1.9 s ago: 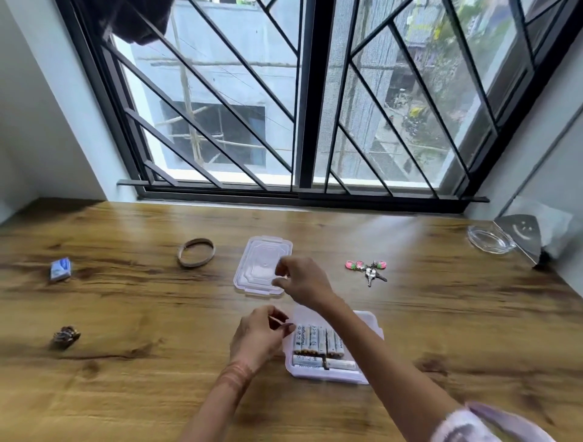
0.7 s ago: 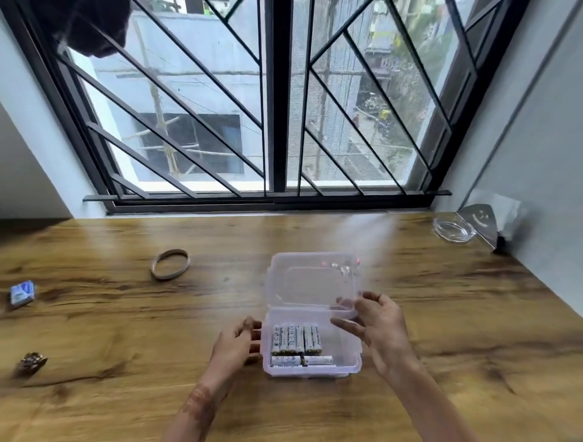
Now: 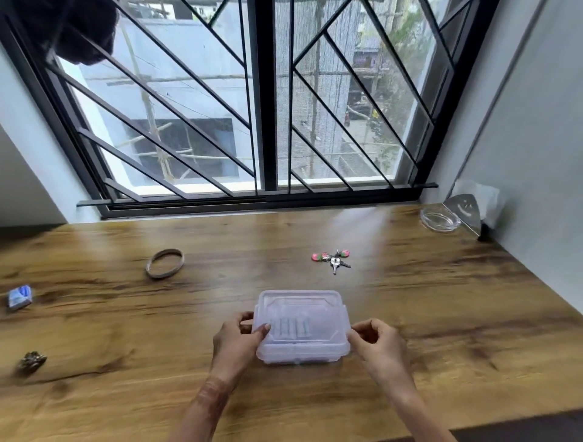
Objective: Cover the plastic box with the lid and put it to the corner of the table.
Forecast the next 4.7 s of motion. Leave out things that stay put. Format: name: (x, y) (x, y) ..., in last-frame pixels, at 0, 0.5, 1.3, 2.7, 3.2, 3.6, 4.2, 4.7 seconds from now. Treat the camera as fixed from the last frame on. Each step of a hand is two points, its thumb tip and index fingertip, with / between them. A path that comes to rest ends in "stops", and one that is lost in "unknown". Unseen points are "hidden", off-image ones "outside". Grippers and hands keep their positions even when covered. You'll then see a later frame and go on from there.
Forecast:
translucent plastic lid: (302, 318) (301, 322) (301, 323) (436, 270) (517, 260) (511, 262) (509, 260) (517, 253)
plastic battery box with red latches: (302, 333) (301, 335) (301, 335) (432, 280) (509, 266) (505, 268) (503, 266) (512, 259)
left hand: (271, 325)/(257, 313) (272, 336)/(257, 324) (276, 334)/(255, 310) (400, 263)/(395, 243) (480, 247)/(501, 233) (477, 239)/(494, 231) (483, 230)/(483, 236) (469, 246)/(467, 246)
right hand: (346, 332)/(349, 333) (340, 333)/(348, 333) (341, 339)/(340, 313) (477, 289)/(489, 280) (539, 284)/(550, 275) (529, 279)/(536, 281) (526, 272)/(541, 274) (521, 268)/(553, 268)

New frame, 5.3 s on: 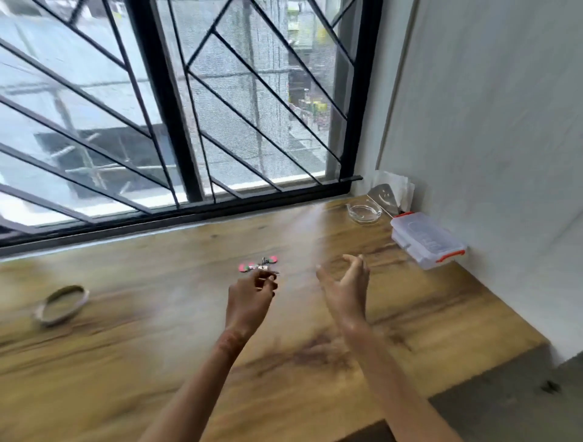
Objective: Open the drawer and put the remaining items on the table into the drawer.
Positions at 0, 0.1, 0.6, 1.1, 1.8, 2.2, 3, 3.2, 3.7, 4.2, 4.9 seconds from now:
left hand: (270, 278)/(278, 279) (232, 297)/(239, 297) outside outside outside outside outside outside unknown
right hand: (317, 269)/(340, 259) (283, 284)/(303, 273) outside/(38, 419) outside outside outside outside outside outside unknown

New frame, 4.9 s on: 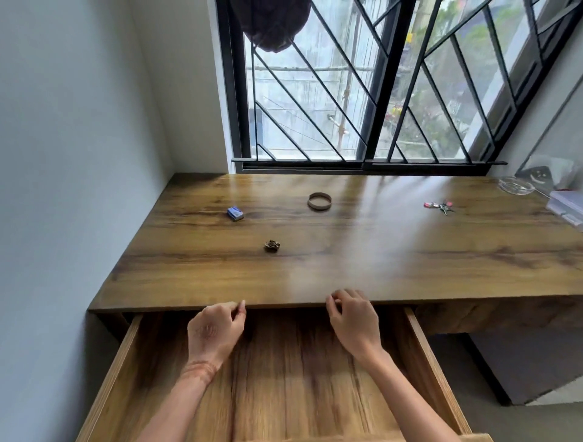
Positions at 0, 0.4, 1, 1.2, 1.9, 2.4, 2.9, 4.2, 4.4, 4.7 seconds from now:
small blue and white box: (235, 213) (235, 213) (235, 215) (236, 221) (287, 320) (325, 379) (325, 374) hidden hidden hidden
brown bangle: (320, 201) (320, 201) (318, 204) (320, 210) (358, 307) (366, 371) (362, 371) hidden hidden hidden
keys with pink charms: (440, 207) (440, 207) (440, 207) (440, 207) (440, 207) (440, 207) (440, 207) (440, 204) (433, 210) (428, 218)
left hand: (241, 302)/(236, 324) (251, 226)/(243, 224) (242, 219)/(229, 209) (243, 225)/(231, 212) (301, 335)/(281, 305) (336, 389)/(321, 356) (340, 381)/(324, 352) (382, 247)/(385, 239) (386, 246)/(386, 242) (354, 257)/(355, 246)
right hand: (329, 295)/(331, 299) (317, 231)/(321, 220) (325, 210)/(320, 211) (325, 217)/(322, 218) (358, 334)/(354, 323) (363, 380)/(358, 376) (356, 392)/(365, 393) (432, 212)/(436, 205) (441, 211)/(437, 208) (430, 218)/(428, 214)

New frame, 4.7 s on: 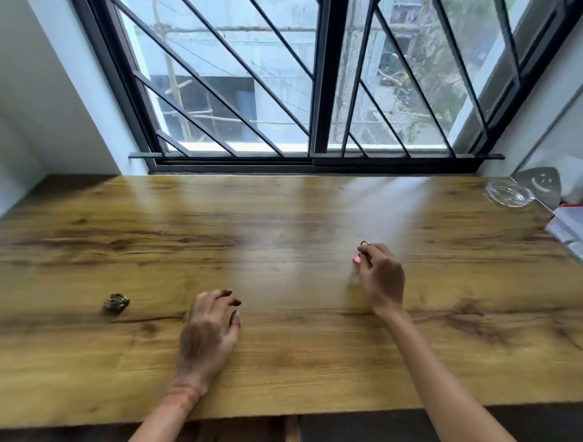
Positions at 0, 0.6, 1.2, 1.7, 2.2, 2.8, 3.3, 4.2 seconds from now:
wooden drawer: (155, 433) (155, 433) (155, 433) (155, 433) (155, 433) outside outside (151, 395)
keys with pink charms: (359, 256) (220, 344) outside outside outside outside outside hidden
small dark hair claw clip: (116, 303) (117, 307) outside outside outside outside outside hidden
left hand: (234, 321)/(237, 305) (115, 316)/(127, 298) outside outside outside outside outside outside/(48, 386)
right hand: (362, 256)/(360, 249) (231, 334)/(228, 319) outside outside outside outside outside outside/(199, 380)

